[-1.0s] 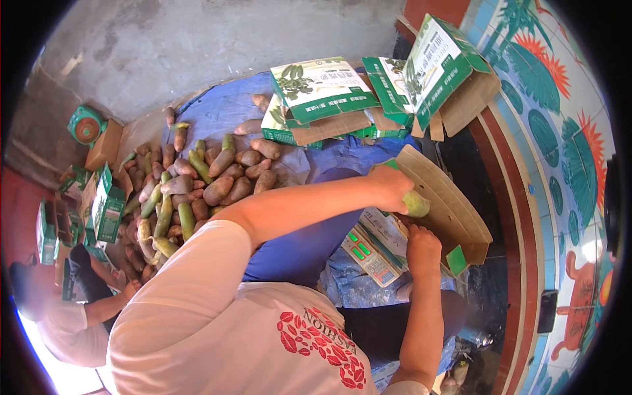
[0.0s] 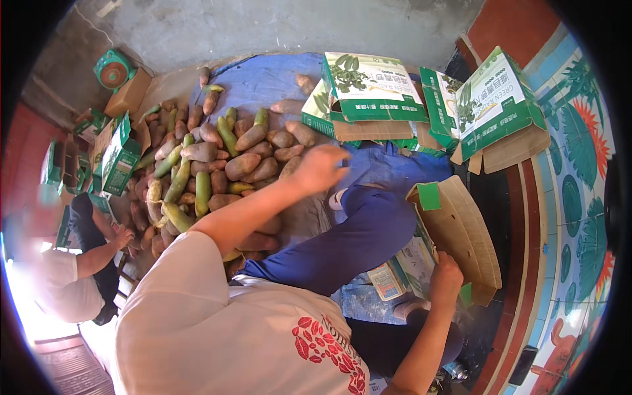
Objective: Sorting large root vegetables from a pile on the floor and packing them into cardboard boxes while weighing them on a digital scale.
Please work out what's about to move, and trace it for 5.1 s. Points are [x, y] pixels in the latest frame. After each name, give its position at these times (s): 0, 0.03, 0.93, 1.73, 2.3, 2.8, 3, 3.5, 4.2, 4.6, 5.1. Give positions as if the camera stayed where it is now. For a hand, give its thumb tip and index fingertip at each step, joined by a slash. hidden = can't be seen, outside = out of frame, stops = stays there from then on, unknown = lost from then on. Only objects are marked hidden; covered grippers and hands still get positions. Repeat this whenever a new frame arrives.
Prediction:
plump brown root vegetable: [270, 225] [270, 225] [270, 225] [267, 223] [273, 225] [277, 225] [276, 224] [288, 214] [444, 189] [451, 239] [442, 228]
left hand: [348, 175]/[353, 160] [328, 174]/[332, 161] [251, 232]/[245, 212] [255, 236]/[247, 213] [266, 239]/[257, 217] [268, 240]/[272, 214] [265, 240]/[270, 215] [278, 224]/[278, 205] [421, 203]/[446, 161] [429, 239]/[462, 223] [440, 196]/[456, 179]
right hand: [440, 263]/[439, 257] [441, 263]/[440, 257] [444, 265]/[446, 252] [447, 262]/[448, 251] [445, 264]/[448, 251] [444, 263]/[447, 251] [443, 262]/[445, 250] [439, 260]/[438, 255] [428, 252]/[427, 251] [430, 251]/[428, 250] [435, 250]/[434, 251]

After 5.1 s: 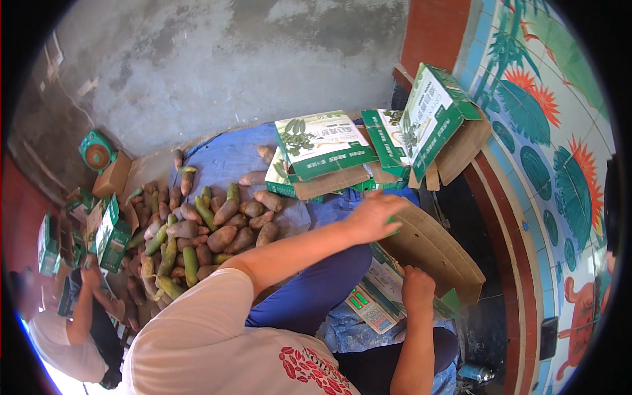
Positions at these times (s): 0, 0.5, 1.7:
plump brown root vegetable: [410, 254] [398, 247] [398, 247]
left hand: [394, 227]/[404, 206] [252, 286]/[250, 276] [261, 302]/[247, 285]

